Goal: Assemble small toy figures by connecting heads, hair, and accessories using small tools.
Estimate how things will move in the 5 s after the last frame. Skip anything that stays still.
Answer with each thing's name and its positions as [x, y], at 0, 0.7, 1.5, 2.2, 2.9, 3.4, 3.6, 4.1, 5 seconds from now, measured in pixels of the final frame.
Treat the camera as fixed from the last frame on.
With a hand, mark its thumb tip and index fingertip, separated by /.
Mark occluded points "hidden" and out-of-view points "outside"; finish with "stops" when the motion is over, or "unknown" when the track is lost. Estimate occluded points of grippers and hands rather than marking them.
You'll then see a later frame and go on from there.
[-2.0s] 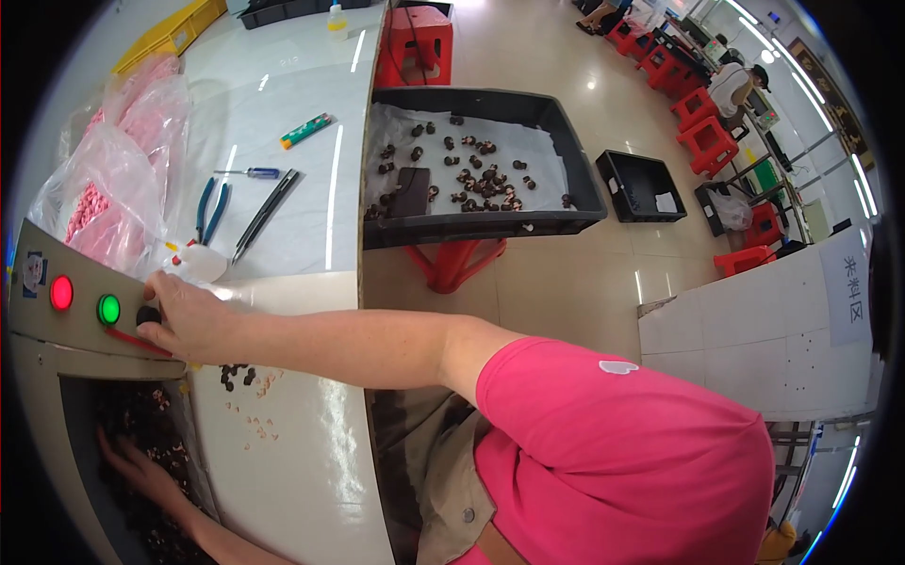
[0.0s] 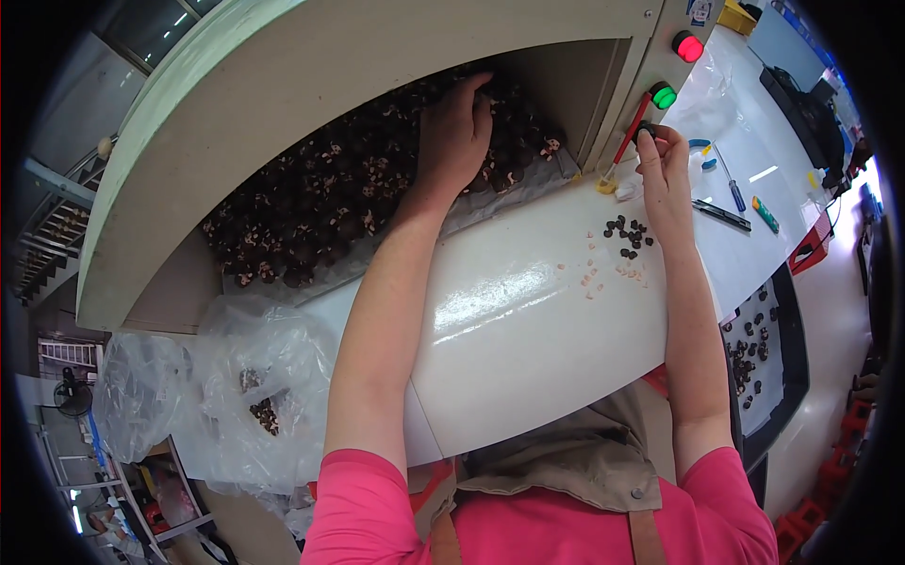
small brown-haired toy figure: hidden hidden [489, 368] [483, 398] [493, 399] stops
left hand: [487, 104]/[486, 82] [488, 104]/[488, 81] [498, 372]/[489, 323] [450, 395]/[479, 357] [470, 399]/[486, 364] [475, 397]/[489, 362] [479, 405]/[484, 360] [478, 410]/[483, 362] [468, 398]/[477, 358]
right hand: [645, 135]/[651, 130] [645, 134]/[650, 130] [536, 405]/[544, 365] [504, 412]/[511, 389] [509, 413]/[517, 389] [511, 414]/[521, 388] [509, 414]/[519, 390] [506, 418]/[517, 393] [500, 421]/[506, 372]

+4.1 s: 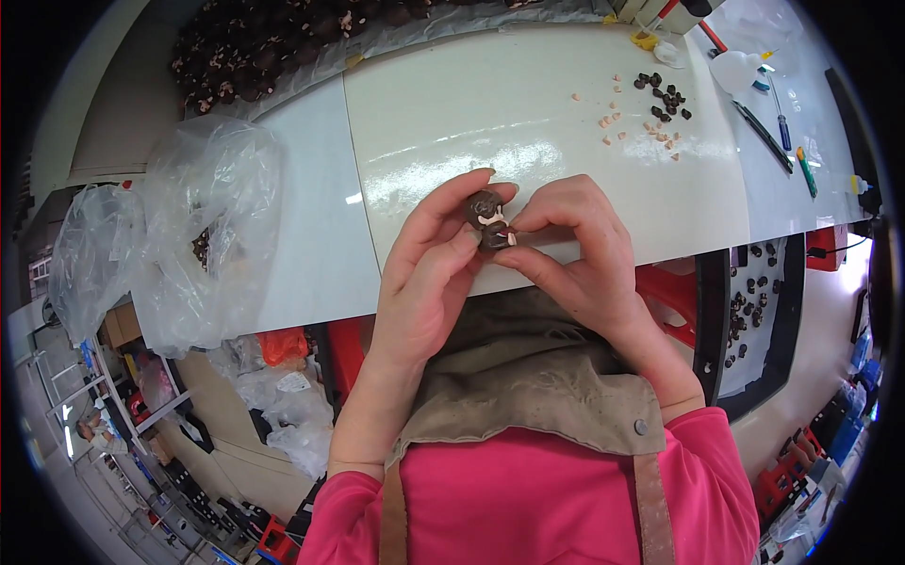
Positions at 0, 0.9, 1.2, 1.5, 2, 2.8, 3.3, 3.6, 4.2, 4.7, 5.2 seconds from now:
small brown-haired toy figure: [489, 220] [493, 227] [500, 232] [511, 234] [500, 232] [489, 239] [447, 249] [437, 256] [428, 256] [426, 262] [423, 274]
black utility knife: [765, 137] [765, 137] [765, 137] [765, 137] [765, 137] [765, 137] [765, 137] [758, 122] [760, 128] [766, 145] [795, 176]
left hand: [466, 235]/[482, 171] [455, 213]/[475, 166] [456, 209]/[474, 162] [464, 218]/[475, 162] [469, 217]/[475, 163] [491, 259]/[465, 195] [403, 249]/[429, 191] [399, 259]/[422, 197] [374, 262]/[429, 211] [417, 292]/[413, 219] [451, 305]/[412, 231]
right hand: [502, 257]/[525, 219] [493, 262]/[515, 182] [492, 273]/[498, 188] [499, 274]/[503, 196] [495, 265]/[506, 187] [510, 281]/[516, 219] [773, 142]/[772, 117] [770, 152]/[773, 130] [778, 154]/[779, 140] [773, 167]/[778, 161] [780, 204]/[773, 176]

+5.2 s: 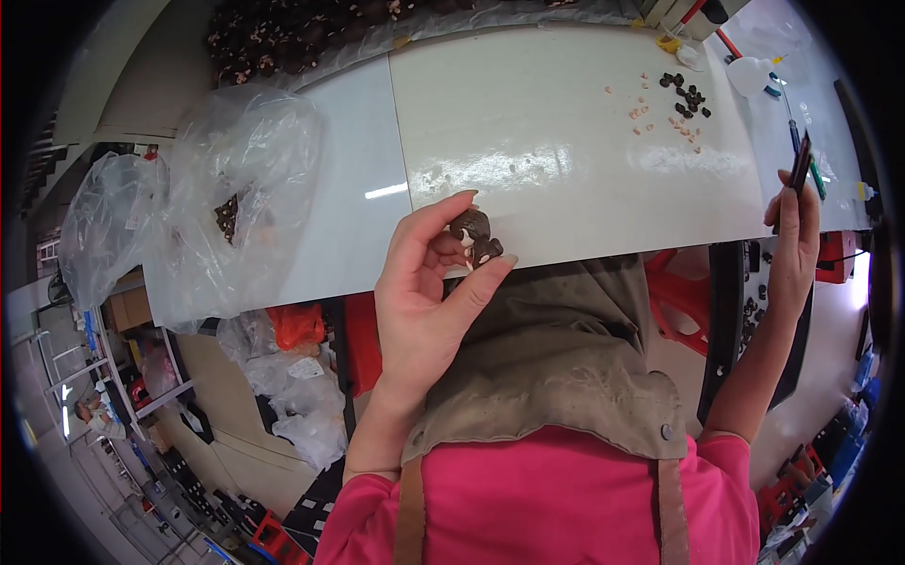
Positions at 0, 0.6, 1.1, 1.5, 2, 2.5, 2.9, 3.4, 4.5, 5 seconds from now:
small brown-haired toy figure: [475, 237] [489, 248] [533, 306] [546, 329] [549, 329] [550, 332] [552, 334] stops
black utility knife: [800, 169] [694, 227] [606, 291] [577, 328] stops
left hand: [500, 269]/[467, 195] [517, 273]/[482, 210] [532, 334]/[524, 257] [537, 345]/[545, 295] [545, 337]/[550, 303] [546, 337]/[547, 314] [549, 335]/[552, 315] [544, 340]/[560, 310] [556, 334]/[559, 313] [552, 340]/[558, 313]
right hand: [788, 195]/[781, 171] [692, 239]/[677, 208] [605, 299]/[596, 282] [572, 339]/[592, 319] [576, 339]/[605, 321] [573, 347]/[608, 328] [578, 347]/[612, 327] [580, 343]/[594, 322] [579, 349]/[607, 330] [583, 347]/[609, 328]

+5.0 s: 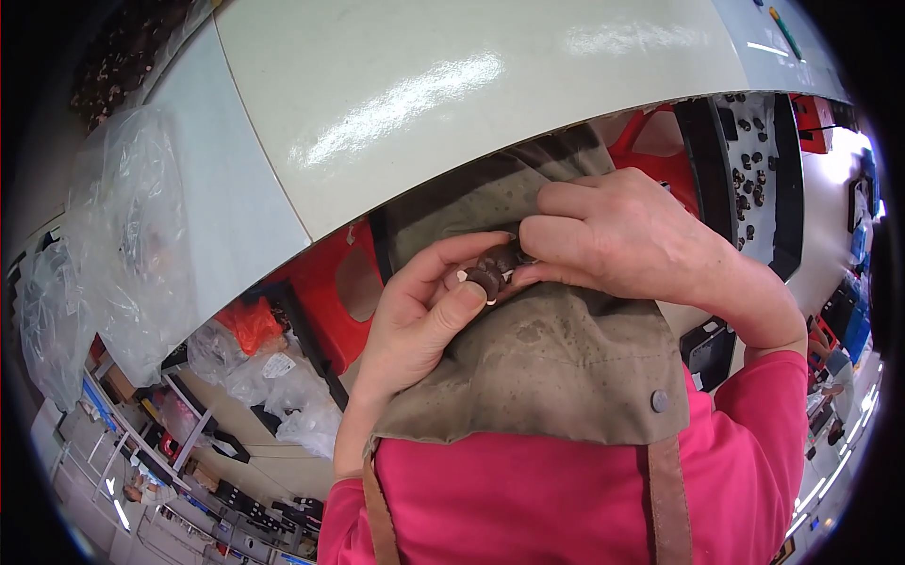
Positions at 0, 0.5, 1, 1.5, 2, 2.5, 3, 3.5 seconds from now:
small brown-haired toy figure: [491, 271] [493, 273] [493, 272] [496, 272] [481, 259] [472, 255] stops
black utility knife: [525, 258] [523, 260] [522, 261] [524, 262] [520, 258] [504, 256] stops
left hand: [478, 284]/[490, 237] [482, 286]/[497, 238] [484, 285]/[495, 238] [485, 285]/[495, 239] [482, 295]/[469, 216] [482, 295]/[454, 219] stops
right hand: [534, 276]/[564, 243] [536, 277]/[565, 241] [537, 276]/[569, 241] [535, 277]/[566, 240] [515, 285]/[540, 248] [500, 287]/[516, 243] [496, 285]/[516, 243] [492, 284]/[511, 242]

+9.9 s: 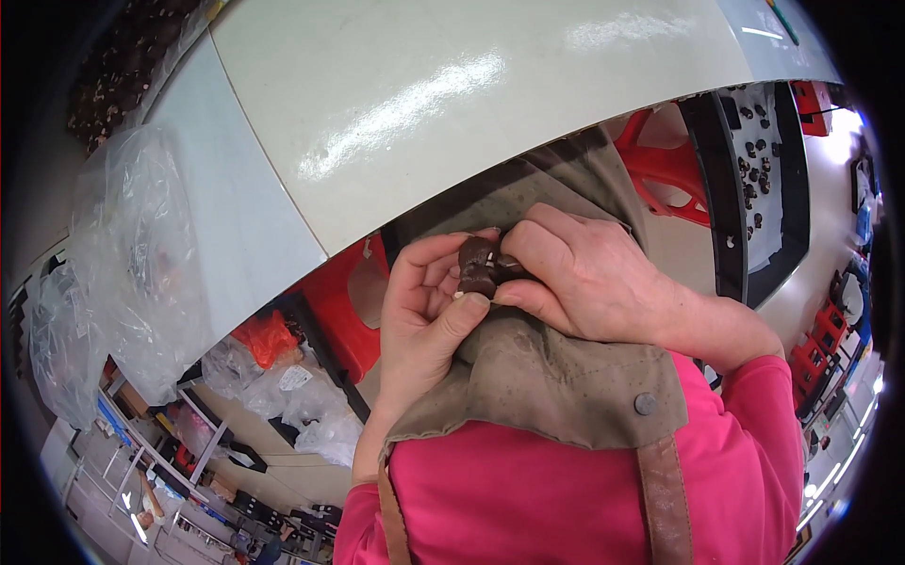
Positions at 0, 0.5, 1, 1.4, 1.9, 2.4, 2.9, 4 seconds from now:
small brown-haired toy figure: [477, 268] [476, 269] [483, 260] [514, 258] [497, 260] [488, 273] [483, 273] [447, 308]

